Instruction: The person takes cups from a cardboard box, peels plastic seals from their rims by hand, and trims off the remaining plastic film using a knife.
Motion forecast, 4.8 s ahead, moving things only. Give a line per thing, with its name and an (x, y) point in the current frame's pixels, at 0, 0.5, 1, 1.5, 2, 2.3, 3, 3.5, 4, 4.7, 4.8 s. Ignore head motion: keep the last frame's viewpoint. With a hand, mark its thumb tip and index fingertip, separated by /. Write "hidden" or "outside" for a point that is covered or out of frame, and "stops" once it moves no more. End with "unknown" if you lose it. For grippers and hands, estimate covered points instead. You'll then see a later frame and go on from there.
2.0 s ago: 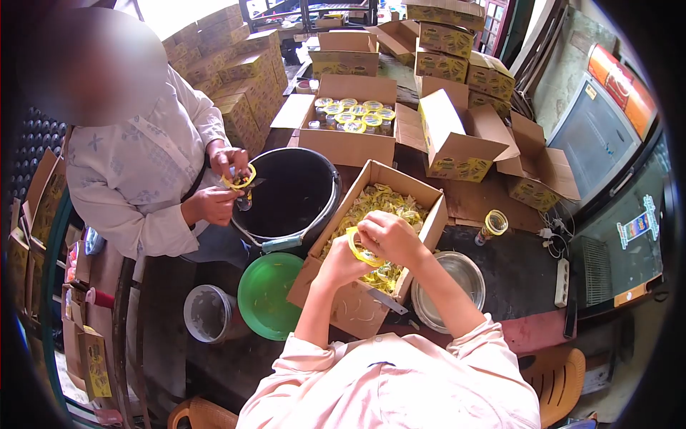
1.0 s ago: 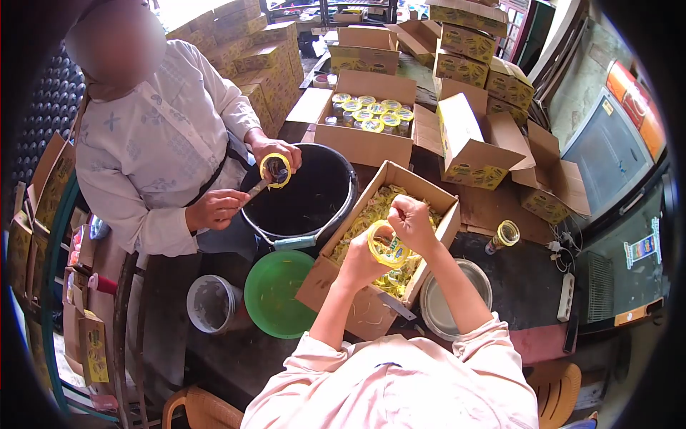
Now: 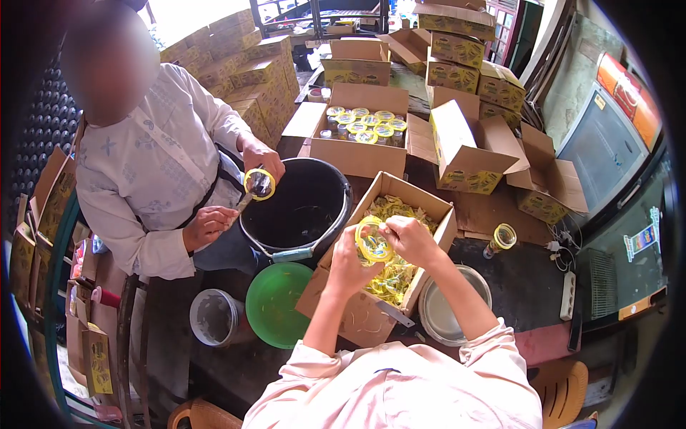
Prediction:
clear plastic cup with yellow rim: (372, 240) (361, 244) (364, 244) (361, 246) (363, 261) (360, 267) (365, 228) (368, 227) (374, 226) (373, 243) (373, 245)
left hand: (383, 259)/(365, 232) (377, 253)/(366, 233) (378, 260)/(364, 228) (376, 259)/(368, 237) (375, 284)/(377, 252) (369, 296)/(380, 262) (379, 261)/(360, 214) (389, 242)/(369, 215) (392, 241)/(374, 216) (389, 263)/(378, 222) (390, 267)/(379, 224)
right hand: (381, 235)/(387, 234) (375, 245)/(386, 245) (379, 238)/(390, 237) (368, 236)/(382, 233) (375, 257)/(380, 258) (379, 263)/(386, 271) (359, 249)/(364, 248) (359, 236)/(366, 238) (364, 242)/(369, 241) (368, 250)/(375, 246) (366, 254)/(373, 252)

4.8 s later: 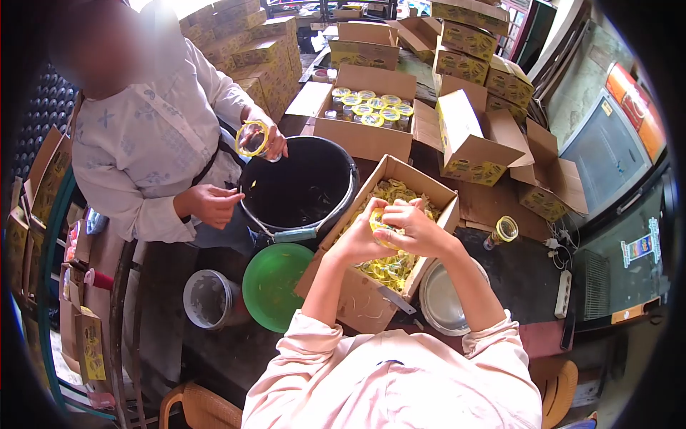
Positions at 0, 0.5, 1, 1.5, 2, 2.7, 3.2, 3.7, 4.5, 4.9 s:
clear plastic cup with yellow rim: (383, 226) (380, 215) (383, 221) (380, 232) (371, 242) (380, 249) (390, 250) (385, 253) (377, 243) (368, 251)
left hand: (398, 250)/(389, 206) (390, 229)/(381, 199) (383, 222)/(383, 205) (396, 246)/(370, 206) (378, 264)/(351, 214) (394, 266)/(386, 233) (399, 264)/(393, 237) (397, 267)/(392, 239) (385, 239)/(369, 218) (385, 261)/(371, 226)
right hand: (376, 235)/(382, 233) (379, 232)/(387, 235) (391, 230)/(400, 238) (421, 230)/(426, 229) (394, 226)/(399, 215) (376, 236)/(380, 228) (385, 232)/(394, 227) (383, 245)/(395, 232) (383, 240)/(391, 243) (387, 258)/(398, 258)

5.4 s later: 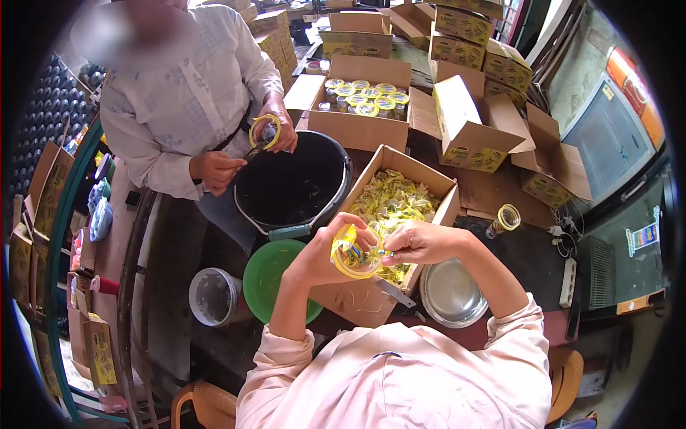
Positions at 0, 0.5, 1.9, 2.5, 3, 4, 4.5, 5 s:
clear plastic cup with yellow rim: (356, 252) (358, 259) (324, 280) (316, 263) (349, 257) (344, 265) (338, 287) (346, 294)
small metal knife: (397, 294) (397, 294) (397, 294) (397, 294) (397, 294) (397, 294) (397, 294) (427, 288)
left hand: (374, 270)/(366, 229) (372, 278)/(367, 237) (337, 303)/(336, 251) (341, 291)/(328, 230) (365, 270)/(350, 225) (366, 280)/(348, 233) (361, 305)/(335, 258) (367, 312)/(340, 264)
right hand: (385, 265)/(407, 257) (392, 270)/(414, 261) (401, 269)/(417, 269) (386, 241)/(386, 219) (369, 247)/(375, 241) (406, 260)/(406, 254) (400, 297)/(410, 292) (425, 295)/(427, 291)

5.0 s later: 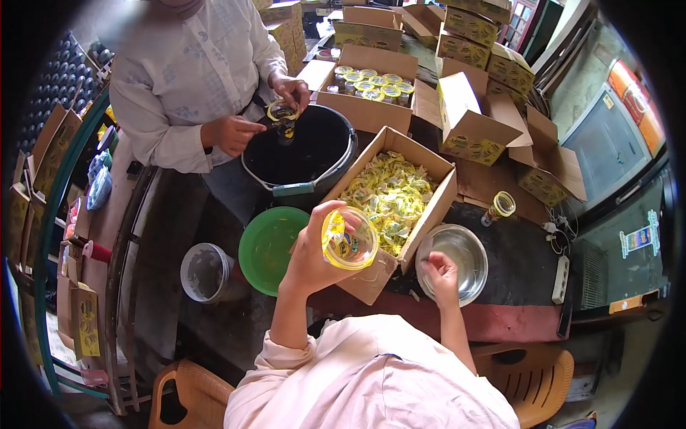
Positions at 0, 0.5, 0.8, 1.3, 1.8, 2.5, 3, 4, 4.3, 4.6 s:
clear plastic cup with yellow rim: (348, 238) (370, 233) (369, 218) (383, 216) (381, 218) (390, 226) (386, 231) (359, 207) (353, 216) (362, 224)
small metal knife: (426, 252) (402, 226) (399, 214) (406, 204) (406, 206) (412, 207) (406, 212) (402, 245) (393, 256) (401, 262)
left hand: (368, 261)/(345, 204) (384, 253)/(367, 193) (383, 239)/(367, 177) (393, 237)/(380, 176) (394, 241)/(381, 181) (401, 251)/(398, 189) (388, 270)/(406, 203) (373, 241)/(360, 184) (369, 245)/(353, 193) (376, 250)/(360, 200)
right hand: (423, 263)/(424, 258) (417, 239)/(408, 229) (410, 234)/(404, 223) (411, 227)/(402, 214) (412, 227)/(401, 215) (410, 224)/(403, 216) (412, 221)/(405, 212) (408, 251)/(403, 241) (398, 268)/(394, 259) (400, 241)/(401, 233)

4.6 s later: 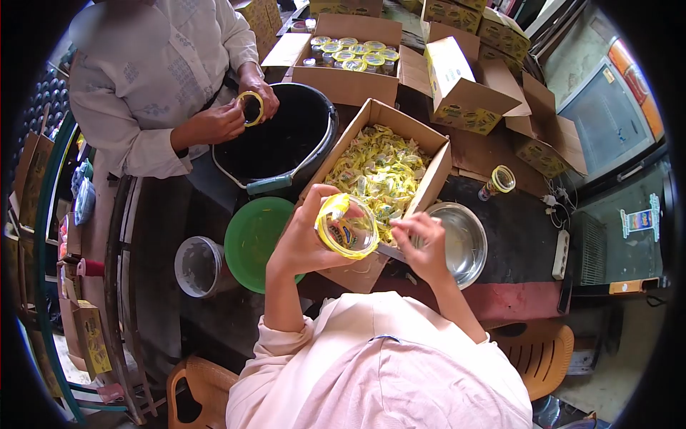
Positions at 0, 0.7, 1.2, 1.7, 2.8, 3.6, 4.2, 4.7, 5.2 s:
clear plastic cup with yellow rim: (346, 226) (355, 228) (363, 226) (359, 228) (319, 261) (326, 256) (356, 231) (367, 234) (376, 234)
small metal knife: (393, 253) (393, 253) (393, 253) (393, 253) (393, 253) (398, 249) (396, 244) (393, 235) (402, 230)
left hand: (364, 254)/(342, 200) (370, 255)/(350, 197) (372, 254)/(357, 198) (369, 258)/(361, 205) (337, 280)/(317, 238) (338, 277)/(323, 237) (372, 264)/(352, 211) (372, 266)/(350, 204) (384, 266)/(375, 208)
right hand: (392, 236)/(392, 226) (379, 208)/(383, 206) (377, 206)/(380, 207) (399, 180)/(398, 185) (418, 249)/(420, 240) (402, 256)/(400, 250) (415, 241)/(407, 237) (414, 243)/(406, 231) (415, 236)/(412, 229)

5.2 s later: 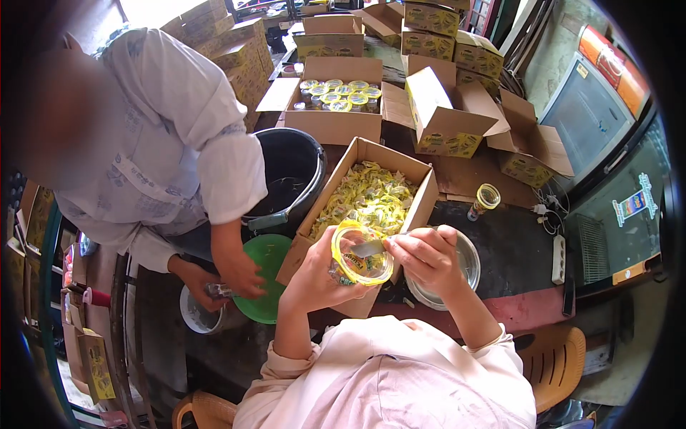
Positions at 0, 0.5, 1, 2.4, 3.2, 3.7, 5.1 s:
clear plastic cup with yellow rim: (360, 255) (362, 253) (368, 256) (347, 247) (359, 255) (356, 253) (343, 241)
small metal knife: (377, 247) (383, 248) (380, 246) (368, 234) (371, 233) (405, 211) (370, 219)
left hand: (370, 283)/(357, 233) (371, 283)/(365, 236) (377, 287)/(375, 240) (352, 279)/(351, 231) (368, 286)/(370, 240) (368, 288)/(373, 244) (371, 272)/(334, 220)
right hand: (395, 255)/(390, 247) (404, 254)/(399, 247) (401, 253)/(392, 244) (391, 247)/(381, 237) (388, 243)/(379, 237) (391, 212)/(390, 207) (375, 238)/(378, 229)

